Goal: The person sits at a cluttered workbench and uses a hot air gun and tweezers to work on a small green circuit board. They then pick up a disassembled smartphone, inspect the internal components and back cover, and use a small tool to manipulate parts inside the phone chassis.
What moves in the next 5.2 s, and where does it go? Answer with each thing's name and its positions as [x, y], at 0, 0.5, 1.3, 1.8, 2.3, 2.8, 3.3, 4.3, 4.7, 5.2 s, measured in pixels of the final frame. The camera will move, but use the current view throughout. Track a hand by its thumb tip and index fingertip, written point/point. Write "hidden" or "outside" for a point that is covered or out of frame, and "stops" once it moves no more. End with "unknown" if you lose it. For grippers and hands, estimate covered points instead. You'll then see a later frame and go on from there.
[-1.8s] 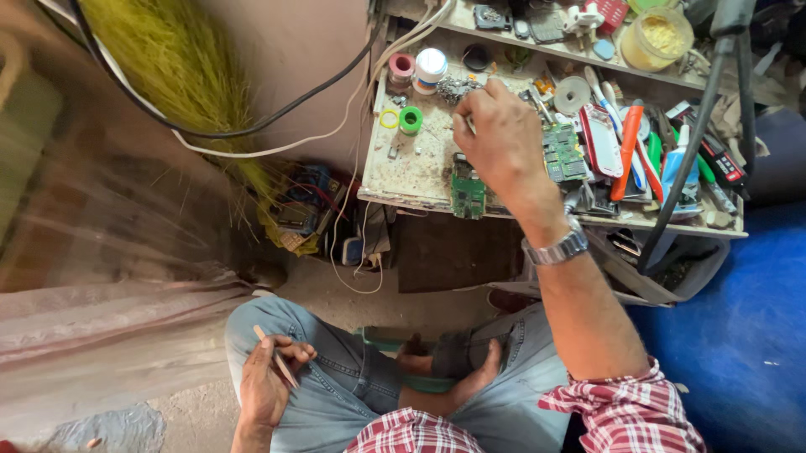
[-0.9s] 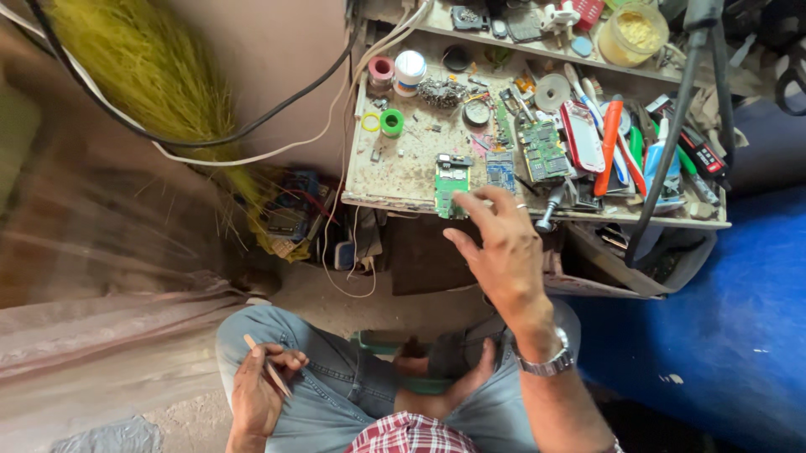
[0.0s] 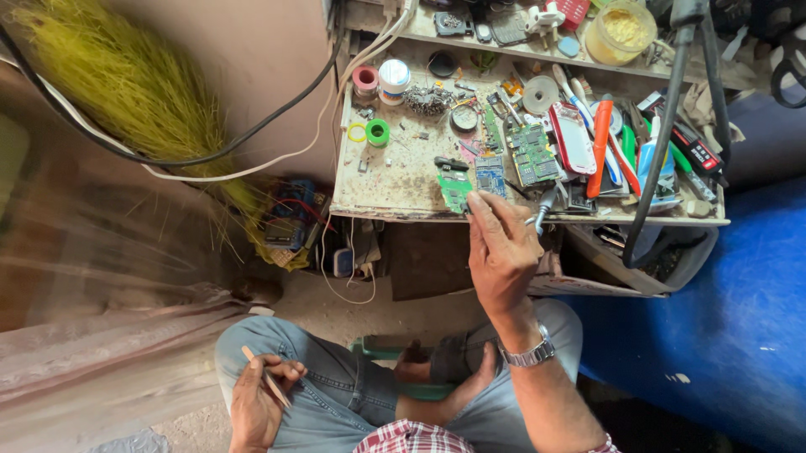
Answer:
small green phone circuit board: [453, 186] [443, 192] [467, 194] [451, 208] [444, 202] [433, 197] stops
metal tweezers: [266, 376] [265, 377] [267, 377] [266, 377] [266, 376] [265, 377] [266, 376] [260, 377] [263, 380] outside
left hand: [252, 360]/[276, 361] [252, 360]/[277, 360] [253, 361]/[277, 361] [252, 361]/[277, 362] [252, 361]/[277, 362] [252, 361]/[276, 361] [252, 360]/[276, 361] [249, 361]/[272, 361] [250, 362]/[274, 362] [241, 452]/[276, 449]
right hand: [472, 212]/[472, 192] [462, 218]/[459, 201] [483, 221]/[482, 204] [469, 232]/[464, 217] [459, 228]/[450, 213] [460, 236]/[457, 218] [466, 293]/[470, 302] [524, 325]/[539, 307] [527, 321]/[543, 306] [531, 327]/[544, 311]

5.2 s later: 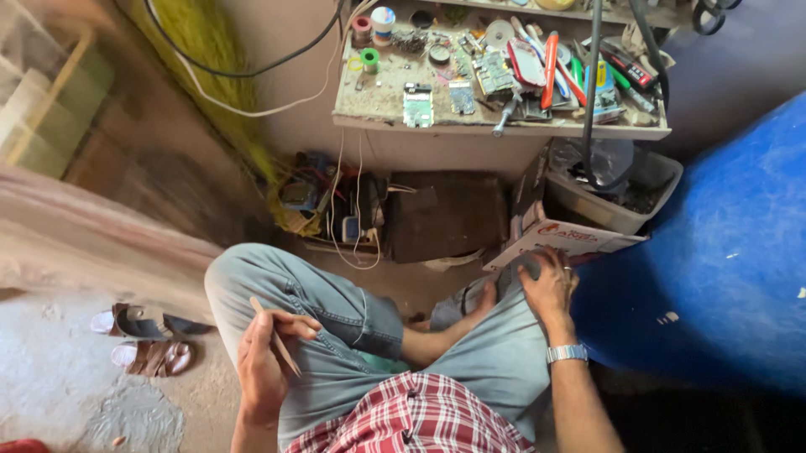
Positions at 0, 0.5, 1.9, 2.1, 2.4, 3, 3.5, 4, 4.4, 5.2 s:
metal tweezers: [276, 337] [271, 416] [298, 280] [304, 259] [292, 244] [296, 241] hidden hidden hidden hidden
left hand: [262, 317]/[290, 321] [256, 397]/[292, 397] [308, 279]/[310, 285] [314, 259]/[314, 261] [302, 234]/[295, 236] [309, 235]/[302, 238] [326, 244]/[319, 239] [311, 230]/[292, 228] [313, 250]/[305, 260] [324, 233]/[315, 242]
right hand: [520, 268]/[532, 253] [506, 268]/[519, 254] [480, 285]/[486, 271] [480, 278]/[485, 266] [486, 276]/[492, 272] [484, 273]/[489, 271] [481, 271]/[483, 263] [488, 279]/[490, 273] [488, 288]/[491, 285] [490, 289]/[491, 288]

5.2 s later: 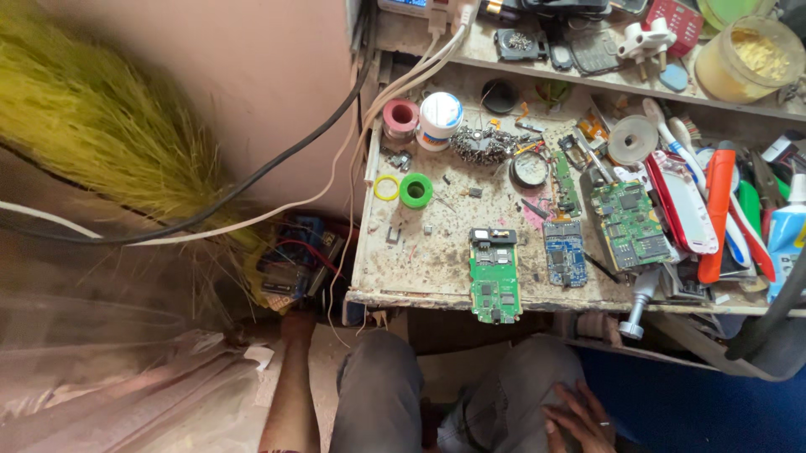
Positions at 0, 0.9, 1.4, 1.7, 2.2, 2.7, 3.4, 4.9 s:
left hand: [318, 291]/[305, 296] [306, 292]/[296, 298] [285, 279]/[274, 282] [283, 281]/[263, 278] [263, 282]/[265, 280] [270, 279]/[273, 281] [280, 277]/[283, 279] [270, 287]/[270, 291]

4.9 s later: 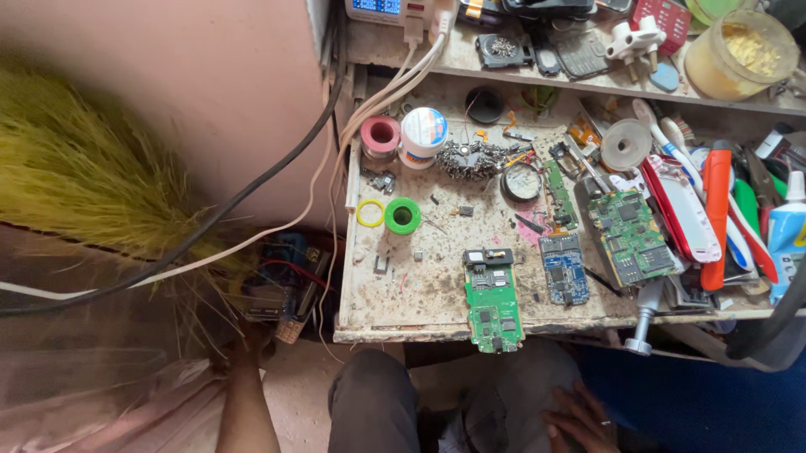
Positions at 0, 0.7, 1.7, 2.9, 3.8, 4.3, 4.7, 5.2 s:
metal tweezers: hidden hidden hidden hidden hidden hidden [328, 180] [368, 292]
clump of small metal connectors: [380, 182] [380, 182] [380, 182] [380, 182] hidden hidden hidden [414, 305]
left hand: [257, 308]/[258, 312] [266, 302]/[266, 306] [279, 293]/[277, 297] [232, 296]/[229, 274] [348, 182]/[350, 164] [362, 195]/[361, 177] [354, 196]/[347, 186] [399, 305]/[392, 290]
right hand: [547, 418]/[546, 414] [544, 419]/[542, 412] [536, 408]/[537, 399] [540, 397]/[538, 387] [551, 414]/[553, 403] stops

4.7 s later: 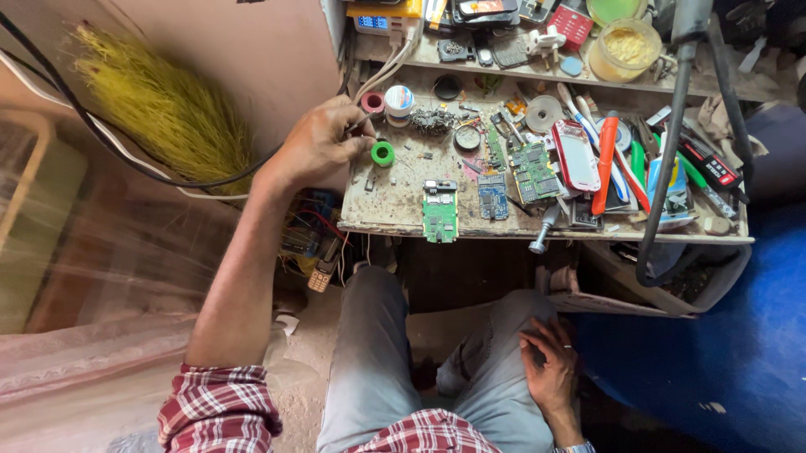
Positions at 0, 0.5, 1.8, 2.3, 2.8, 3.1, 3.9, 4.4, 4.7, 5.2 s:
metal tweezers: [353, 131] [372, 196] [373, 208] [370, 205] [345, 194] [344, 207] [375, 207] [373, 208] [373, 209] [341, 208]
left hand: [369, 143]/[364, 136] [391, 206]/[387, 197] [383, 213]/[380, 204] [377, 212]/[386, 194] [359, 196]/[359, 184] [361, 207]/[362, 195] [382, 212]/[381, 202] [383, 212]/[381, 201] [384, 210]/[380, 202] [370, 202]/[369, 187]

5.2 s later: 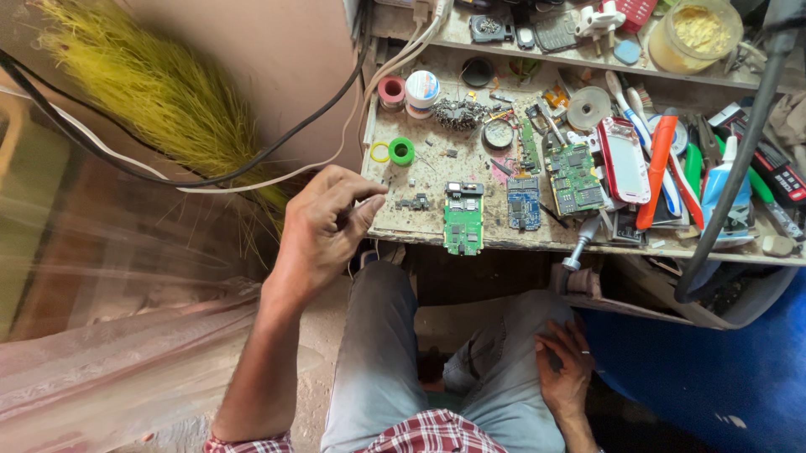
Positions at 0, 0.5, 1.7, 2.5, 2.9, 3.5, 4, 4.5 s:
metal tweezers: [351, 209] [393, 208] [391, 197] [386, 205] [400, 204] [389, 200] [312, 194] [322, 179]
left hand: [384, 203]/[384, 186] [392, 214]/[395, 197] [387, 202]/[384, 192] [402, 208]/[394, 201] [384, 208]/[419, 186] [416, 202]/[389, 186] [289, 159]/[340, 167] [346, 183]/[338, 159]

